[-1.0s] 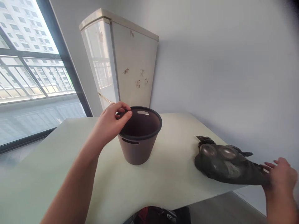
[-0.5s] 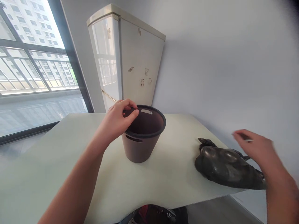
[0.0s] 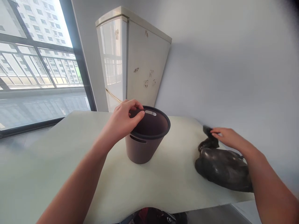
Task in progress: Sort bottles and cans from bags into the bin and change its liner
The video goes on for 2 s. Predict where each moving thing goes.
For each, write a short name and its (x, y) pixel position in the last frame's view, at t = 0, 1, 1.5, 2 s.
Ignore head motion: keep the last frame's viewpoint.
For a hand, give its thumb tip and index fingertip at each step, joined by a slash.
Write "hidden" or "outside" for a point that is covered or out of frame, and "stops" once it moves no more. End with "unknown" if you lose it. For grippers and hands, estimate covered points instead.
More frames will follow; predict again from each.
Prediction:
thin black bin liner: (210, 139) (158, 100) (171, 95) (190, 105)
left hand: (144, 112)/(143, 112) (146, 98)/(150, 101) (128, 88)/(139, 97) (108, 95)/(110, 85)
right hand: (215, 129)/(217, 130) (179, 105)/(186, 79) (201, 93)/(199, 94) unknown

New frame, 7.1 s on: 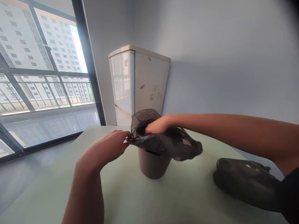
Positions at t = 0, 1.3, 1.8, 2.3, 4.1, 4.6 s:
brown plastic waste bin: (154, 159) (154, 159) (154, 159) (154, 159) (203, 136) (203, 137)
thin black bin liner: (161, 138) (160, 153) (158, 146) (157, 143) (204, 126) (208, 128)
filled black plastic bag with handles: (248, 184) (248, 184) (248, 184) (248, 184) (248, 184) (201, 167)
left hand: (124, 142)/(128, 145) (137, 149)/(137, 145) (132, 145)/(131, 145) unknown

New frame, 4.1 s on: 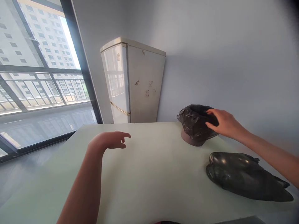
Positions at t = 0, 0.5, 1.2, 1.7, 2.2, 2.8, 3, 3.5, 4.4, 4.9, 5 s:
filled black plastic bag with handles: (243, 176) (195, 161) (161, 150) (147, 144) (147, 139) (149, 144) (149, 144) (150, 144) (152, 146) stops
left hand: (124, 147)/(129, 137) (129, 150)/(134, 142) (132, 144)/(135, 145) (133, 141)/(136, 138) (144, 149)/(148, 145) (143, 148)/(147, 146) (139, 146)/(144, 146) (140, 146)/(143, 143) (128, 137)/(131, 138) (132, 139)/(132, 142) (134, 142)/(134, 142)

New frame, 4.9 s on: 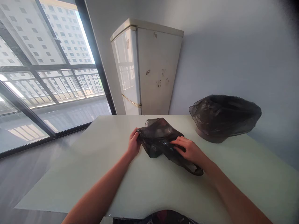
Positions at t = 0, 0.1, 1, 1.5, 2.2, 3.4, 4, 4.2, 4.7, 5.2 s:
filled black plastic bag with handles: (163, 141) (163, 141) (164, 143) (165, 143) (165, 143) (165, 141) (166, 144) (167, 145) (168, 151) (168, 151)
clear water bottle with teal cap: hidden hidden hidden (166, 149) (166, 149) (166, 147) (186, 148) (182, 143) (164, 136) (149, 122)
left hand: (141, 131)/(141, 133) (143, 133)/(143, 133) (143, 138)/(142, 132) (147, 142)/(153, 145) (145, 140)/(150, 144) (147, 140)/(154, 139) (150, 143)/(154, 135) (153, 146)/(152, 133) (155, 144)/(147, 130) (145, 132)/(138, 123)
right hand: (175, 146)/(170, 143) (175, 147)/(168, 143) (172, 158)/(172, 165) (174, 148)/(170, 149) (177, 143)/(172, 133) (170, 151)/(165, 149) (212, 132)/(203, 131) (205, 130)/(198, 131) (189, 133)/(190, 129) (179, 140)/(177, 136)

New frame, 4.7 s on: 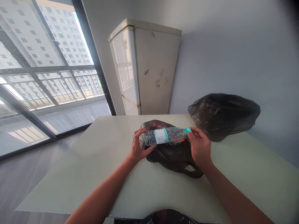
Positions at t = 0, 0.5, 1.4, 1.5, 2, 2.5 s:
clear water bottle with teal cap: (164, 136) (148, 122) (113, 123) (113, 123) (110, 123) (110, 123)
orange drink can: (177, 142) (177, 142) (179, 141) (179, 141) (165, 133) (128, 127)
left hand: (155, 144)/(146, 130) (144, 132)/(138, 124) (120, 130)/(111, 127) (119, 130)/(111, 128) (116, 131)/(107, 128) (116, 132)/(107, 128)
right hand: (188, 132)/(189, 129) (179, 140)/(176, 136) (182, 145)/(177, 136) (180, 146)/(177, 135) (167, 139)/(167, 128) (128, 133)/(125, 121)

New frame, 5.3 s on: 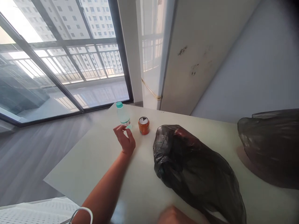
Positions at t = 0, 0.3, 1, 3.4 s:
filled black plastic bag with handles: (196, 171) (196, 171) (200, 174) (203, 174)
left hand: (129, 130)/(128, 129) (155, 141)/(148, 148) (163, 150)/(158, 154) (166, 160)/(159, 158)

